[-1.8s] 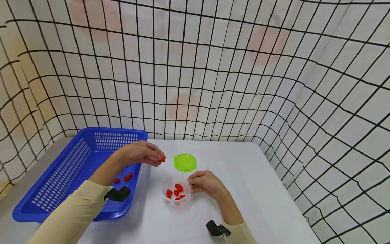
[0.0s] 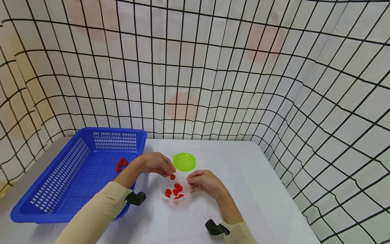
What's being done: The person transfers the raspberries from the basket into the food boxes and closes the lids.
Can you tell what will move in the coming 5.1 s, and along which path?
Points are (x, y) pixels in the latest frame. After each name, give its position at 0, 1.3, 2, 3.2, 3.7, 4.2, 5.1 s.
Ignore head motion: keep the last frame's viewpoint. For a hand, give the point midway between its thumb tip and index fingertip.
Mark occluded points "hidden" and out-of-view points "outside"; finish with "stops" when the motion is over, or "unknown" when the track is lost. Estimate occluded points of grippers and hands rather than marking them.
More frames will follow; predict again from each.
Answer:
red raspberry: (172, 177) (169, 188) stops
red raspberry: (118, 170) (118, 170) (118, 170) (118, 170) (117, 170) (116, 169) (123, 154)
left hand: (176, 171) (137, 144) (118, 160) (121, 167) (119, 167) (119, 167) (127, 154)

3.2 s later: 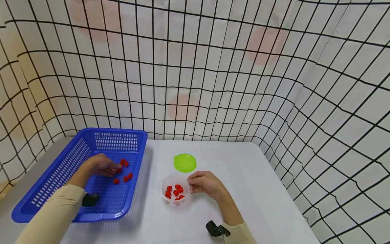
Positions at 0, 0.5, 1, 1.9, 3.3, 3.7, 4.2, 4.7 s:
red raspberry: (119, 171) (118, 170) (117, 170) (124, 154) (174, 167) (178, 180) (177, 185) (176, 187)
left hand: (122, 168) (120, 168) (119, 167) (128, 155) (177, 165) (181, 176) (180, 183) (180, 184)

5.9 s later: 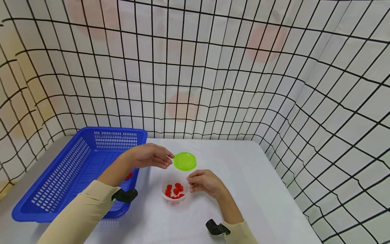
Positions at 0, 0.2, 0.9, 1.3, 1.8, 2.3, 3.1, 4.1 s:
left hand: (173, 156) (162, 146) (126, 149) (121, 153) (120, 161) (119, 167) (119, 175) (118, 175)

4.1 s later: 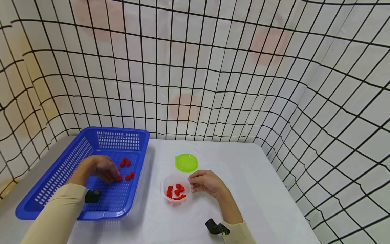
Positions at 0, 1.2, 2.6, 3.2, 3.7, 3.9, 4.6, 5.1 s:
red raspberry: (118, 178) (148, 161) (176, 178) (176, 178) (175, 190) stops
left hand: (121, 175) (151, 159) (179, 175) (179, 175) (179, 174) (179, 173) (156, 145) (136, 152)

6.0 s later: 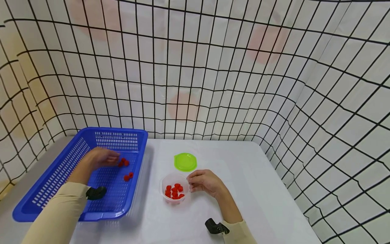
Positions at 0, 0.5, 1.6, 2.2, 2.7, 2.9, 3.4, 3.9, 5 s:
red raspberry: (120, 164) (120, 164) (120, 164) (119, 164) (119, 151) (124, 148) (153, 149) (171, 164) (174, 174)
left hand: (121, 156) (120, 160) (122, 164) (121, 162) (124, 150) (130, 147) (157, 147) (175, 161) (178, 172)

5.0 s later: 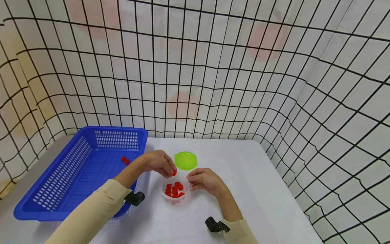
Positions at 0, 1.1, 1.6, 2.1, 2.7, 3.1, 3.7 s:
red raspberry: (174, 173) (173, 183) stops
left hand: (178, 171) (176, 161) (152, 145) (131, 161) (128, 173) (130, 175) (129, 176)

